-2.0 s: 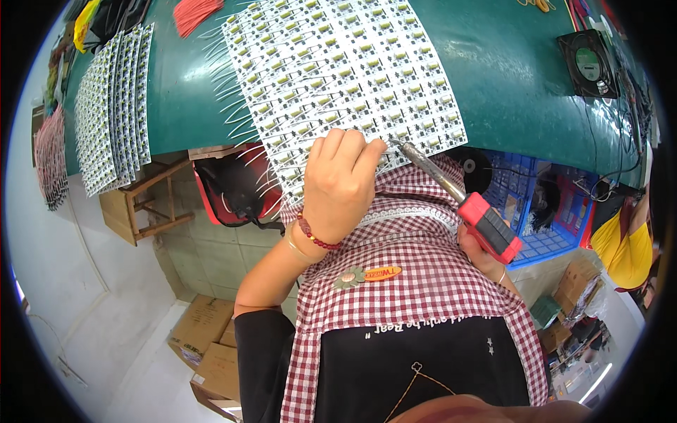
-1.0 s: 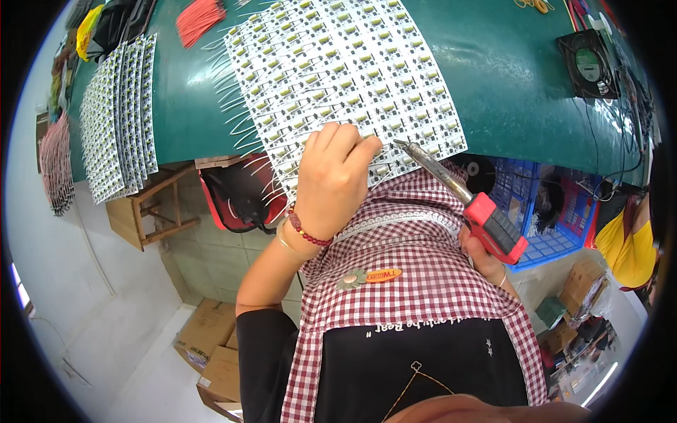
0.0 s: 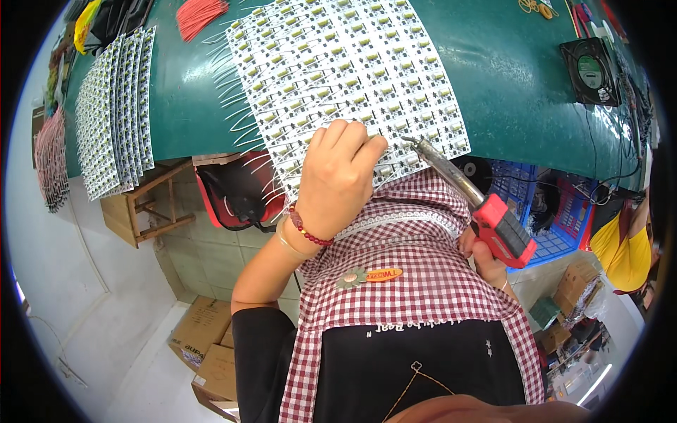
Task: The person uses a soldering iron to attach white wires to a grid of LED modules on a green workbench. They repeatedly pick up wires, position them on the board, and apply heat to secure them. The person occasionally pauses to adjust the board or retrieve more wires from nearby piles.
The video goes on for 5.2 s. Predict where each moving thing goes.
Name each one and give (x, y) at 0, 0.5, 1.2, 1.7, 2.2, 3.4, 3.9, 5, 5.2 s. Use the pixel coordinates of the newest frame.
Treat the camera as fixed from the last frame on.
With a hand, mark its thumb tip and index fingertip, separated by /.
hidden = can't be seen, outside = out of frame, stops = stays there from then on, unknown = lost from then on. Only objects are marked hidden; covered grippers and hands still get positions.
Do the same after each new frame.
red soldering gun: (492, 213) (492, 205) (481, 203) (479, 207) (496, 205) (478, 204) (477, 207) (528, 172) (550, 154)
left hand: (369, 151)/(379, 148) (370, 153)/(378, 145) (369, 153)/(381, 145) (370, 151)/(382, 144) (368, 156)/(381, 147) (370, 140)/(379, 135) (372, 139)/(383, 134) (330, 168)/(337, 162) (356, 81)/(361, 73)
right hand: (462, 247)/(460, 242) (473, 243)/(472, 207) (460, 238)/(461, 228) (459, 242)/(460, 232) (479, 239)/(472, 227) (456, 239)/(456, 228) (454, 241)/(457, 231) (516, 203)/(504, 176) (542, 185)/(524, 160)

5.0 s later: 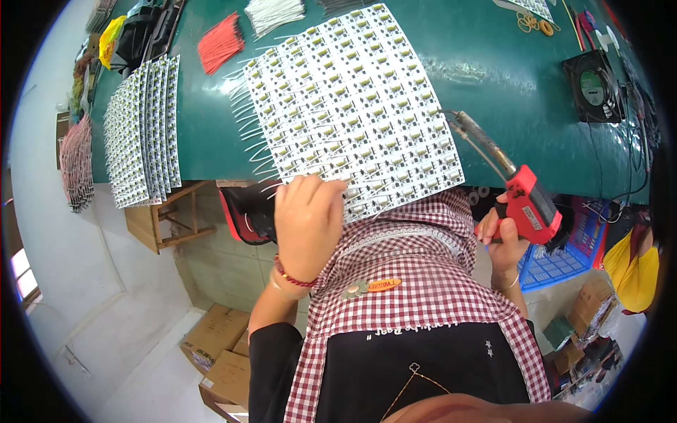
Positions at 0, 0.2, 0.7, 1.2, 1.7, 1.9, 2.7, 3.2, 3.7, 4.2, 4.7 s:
red soldering gun: (523, 188) (544, 169) (562, 180) (569, 176) (570, 175) (570, 174) (537, 124) (470, 134) (458, 135) (459, 136) (481, 130)
small bunch of white wires: hidden hidden hidden hidden hidden hidden (453, 156) (442, 186) (431, 187) (434, 188) (428, 192)
left hand: (334, 189)/(339, 184) (353, 113)/(357, 106) outside outside outside outside (458, 148)/(460, 164) (434, 193)/(440, 192) (419, 190)/(424, 184) (421, 191)/(426, 184) (416, 195)/(421, 187)
right hand: (509, 220)/(500, 194) (535, 201)/(519, 177) (552, 212)/(537, 184) (557, 206)/(542, 177) (557, 204)/(544, 176) (557, 203)/(545, 175) (501, 172)/(509, 143) (443, 203)/(466, 155) (437, 201)/(456, 157) (439, 198)/(457, 158) (453, 189)/(457, 164)

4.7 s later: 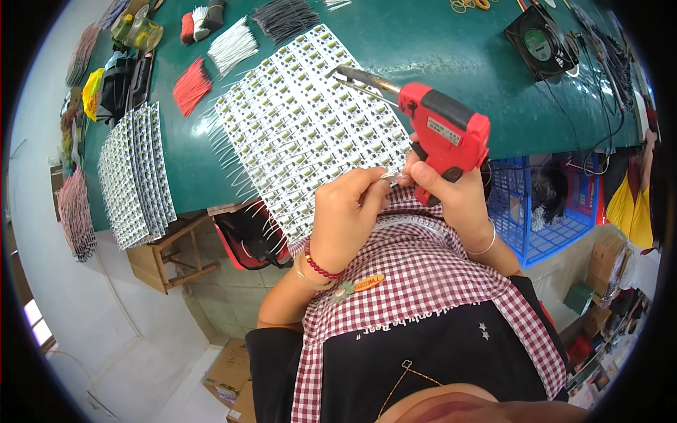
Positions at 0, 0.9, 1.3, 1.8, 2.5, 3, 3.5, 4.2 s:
red soldering gun: (425, 110) (430, 152) (442, 164) (447, 190) (446, 196) (458, 187) stops
small bunch of white wires: (390, 177) (365, 199) (328, 164) hidden hidden hidden hidden hidden
left hand: (382, 183)/(385, 174) (347, 201)/(352, 192) (325, 179)/(336, 161) (332, 178)/(339, 160) (334, 179)/(340, 159) (333, 179)/(339, 159) (327, 173)/(332, 156) (329, 171)/(339, 152)
right hand: (411, 168)/(412, 146) (410, 208)/(411, 172) (443, 207)/(435, 190) (440, 228)/(439, 218) (434, 232)/(437, 217) (448, 223)/(448, 200) (442, 225)/(441, 214) (442, 226)/(443, 234)

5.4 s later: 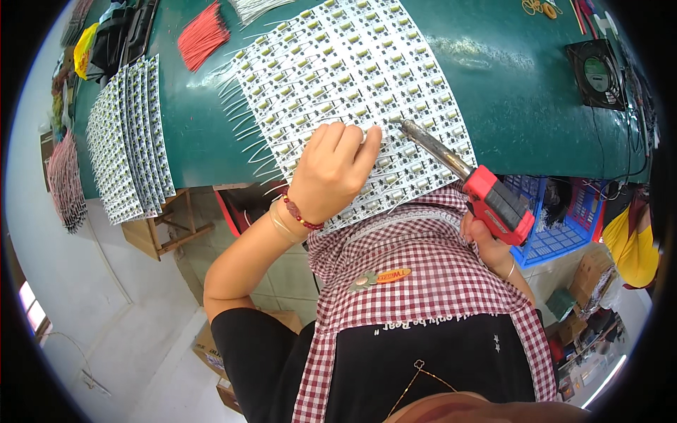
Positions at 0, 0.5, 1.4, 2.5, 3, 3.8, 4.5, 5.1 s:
left hand: (359, 150)/(376, 129) (365, 151)/(380, 127) (365, 155)/(380, 134) (360, 142)/(376, 123) (363, 141)/(377, 122) (355, 139)/(376, 115) (365, 137)/(377, 114) (350, 129)/(372, 110)
right hand: (467, 224)/(464, 208) (460, 222)/(463, 218) (459, 226)/(461, 211) (468, 220)/(467, 210) (466, 221)/(466, 220) (469, 215)/(472, 187) stops

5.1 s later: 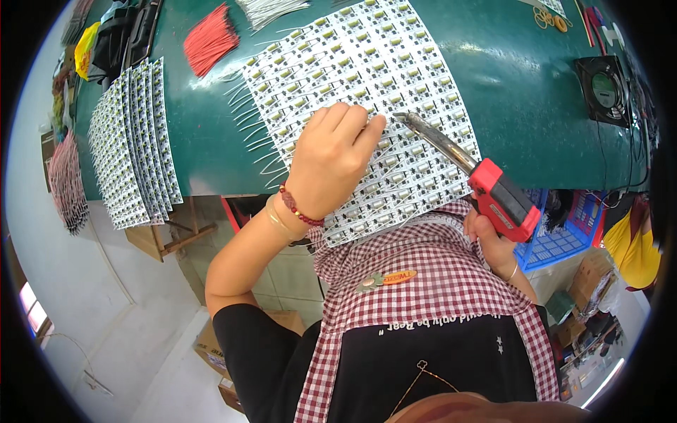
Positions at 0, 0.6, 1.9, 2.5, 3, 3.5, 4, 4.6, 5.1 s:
left hand: (359, 137)/(380, 120) (362, 133)/(379, 120) (362, 131)/(380, 120) (357, 127)/(374, 115) (364, 131)/(380, 115) (365, 133)/(381, 117) (365, 133)/(380, 118) (360, 120)/(378, 106) (364, 118)/(374, 104)
right hand: (472, 220)/(474, 192) (469, 221)/(471, 198) (471, 221)/(476, 193) (471, 214)/(471, 189) (468, 210)/(470, 214) (468, 212)/(469, 211) (470, 216)/(474, 192) (472, 212)/(472, 189) (471, 211)/(472, 196)

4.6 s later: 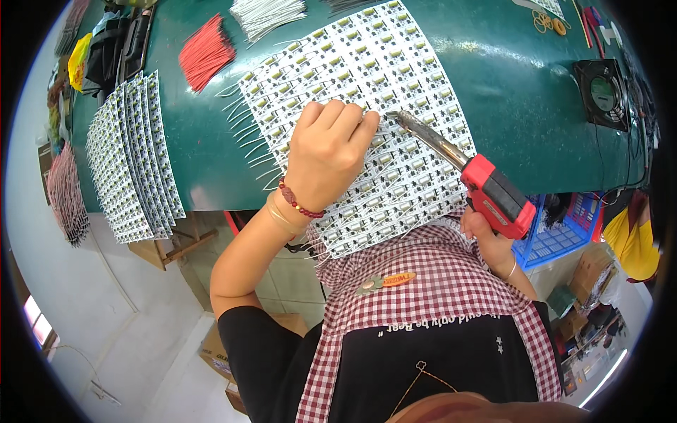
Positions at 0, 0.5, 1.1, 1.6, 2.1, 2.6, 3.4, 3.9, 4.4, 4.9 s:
red soldering gun: (480, 177) (481, 176) (480, 178) (484, 177) (478, 179) (490, 174) (509, 168) (533, 149) (514, 174) (492, 160)
white LED module panel: (358, 124) (358, 124) (358, 124) (358, 124) (358, 124) (358, 124) (358, 124) (364, 129) (362, 145) (358, 145)
left hand: (357, 130)/(374, 116) (361, 128)/(370, 113) (357, 133)/(375, 115) (358, 130)/(373, 115) (359, 132)/(374, 117) (358, 131)/(369, 118) (357, 132)/(371, 118) (362, 140)/(378, 129) (358, 155)/(371, 151) (350, 144)/(367, 129)
right hand: (469, 215)/(468, 192) (468, 214)/(469, 199) (469, 212)/(468, 217) (470, 215)/(468, 210) (465, 214)/(465, 207) (473, 218)/(474, 186) (493, 212)/(487, 178) (529, 182)/(506, 153) (512, 209)/(487, 180) (496, 204)/(481, 183)

